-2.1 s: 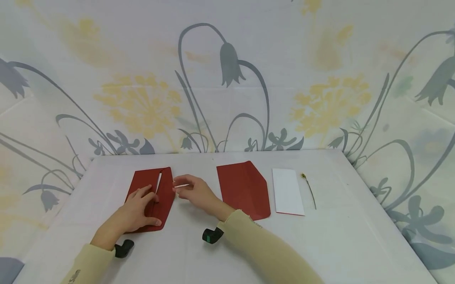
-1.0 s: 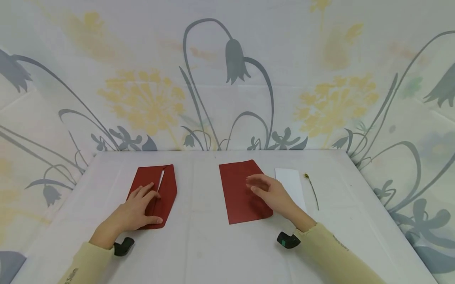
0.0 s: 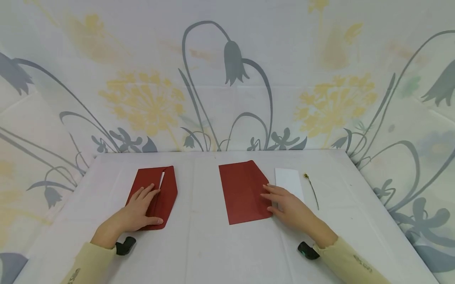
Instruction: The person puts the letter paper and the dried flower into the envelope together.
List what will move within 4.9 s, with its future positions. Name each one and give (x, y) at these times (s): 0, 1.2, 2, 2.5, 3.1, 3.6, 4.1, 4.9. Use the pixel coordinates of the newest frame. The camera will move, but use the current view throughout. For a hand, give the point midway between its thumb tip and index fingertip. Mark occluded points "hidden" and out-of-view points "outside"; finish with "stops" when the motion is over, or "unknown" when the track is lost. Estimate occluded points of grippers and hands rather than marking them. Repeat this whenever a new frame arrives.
left hand: (165, 205) (189, 195) (240, 188) (253, 194) (255, 196) (252, 200) (249, 204) (250, 211)
right hand: (267, 202) (259, 210) stops

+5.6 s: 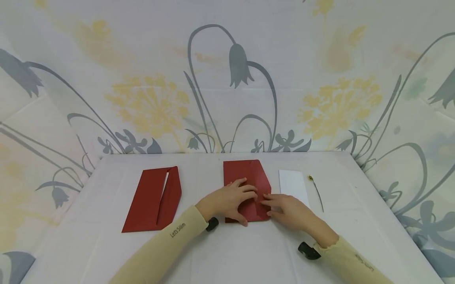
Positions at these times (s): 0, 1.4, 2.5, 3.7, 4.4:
right hand: (266, 207) (299, 193) (297, 193) (303, 189) (300, 185)

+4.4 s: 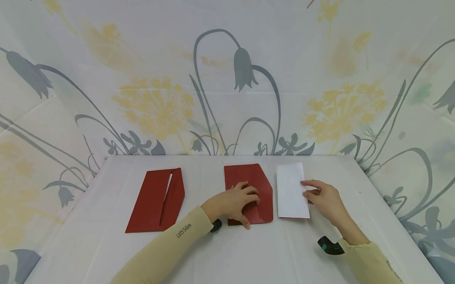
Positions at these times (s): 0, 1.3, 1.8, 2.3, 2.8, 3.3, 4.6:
folded white letter paper: (292, 191) (272, 194) (266, 195) (263, 194) (260, 194) (260, 193) (256, 192)
right hand: (304, 188) (283, 188) (275, 190) (269, 189) (264, 188) (264, 186) (261, 192)

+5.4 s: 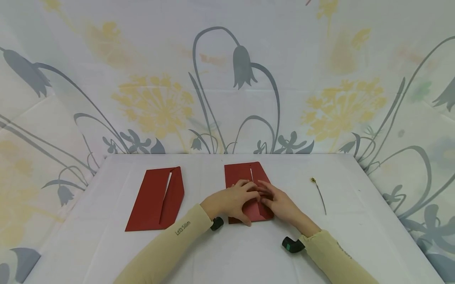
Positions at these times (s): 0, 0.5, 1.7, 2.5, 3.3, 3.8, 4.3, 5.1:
dried flower: (320, 194) (320, 194) (320, 194) (320, 194) (305, 196) (307, 194) (308, 192) (295, 189)
right hand: (261, 189) (261, 190) (302, 191) (325, 196) (319, 200) (317, 200) (320, 199) (303, 196)

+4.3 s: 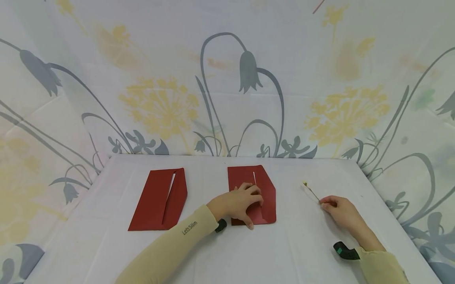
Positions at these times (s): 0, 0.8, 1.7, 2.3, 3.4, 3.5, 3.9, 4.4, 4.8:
dried flower: (314, 195) (302, 191) (276, 195) (278, 201) (276, 198) (278, 198) (277, 183) (266, 180) (261, 180)
right hand: (322, 203) (306, 200) (285, 201) (288, 205) (274, 201) (276, 201) (271, 189) (261, 188) (261, 187)

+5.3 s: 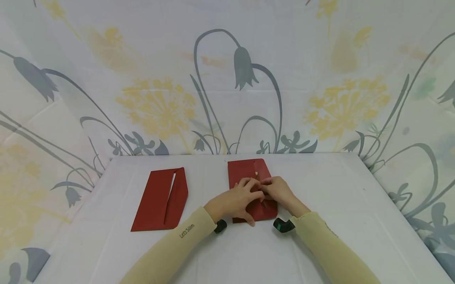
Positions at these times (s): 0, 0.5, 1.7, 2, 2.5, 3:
right hand: (260, 186) (261, 184) (260, 176) (264, 179) (266, 183) (265, 184)

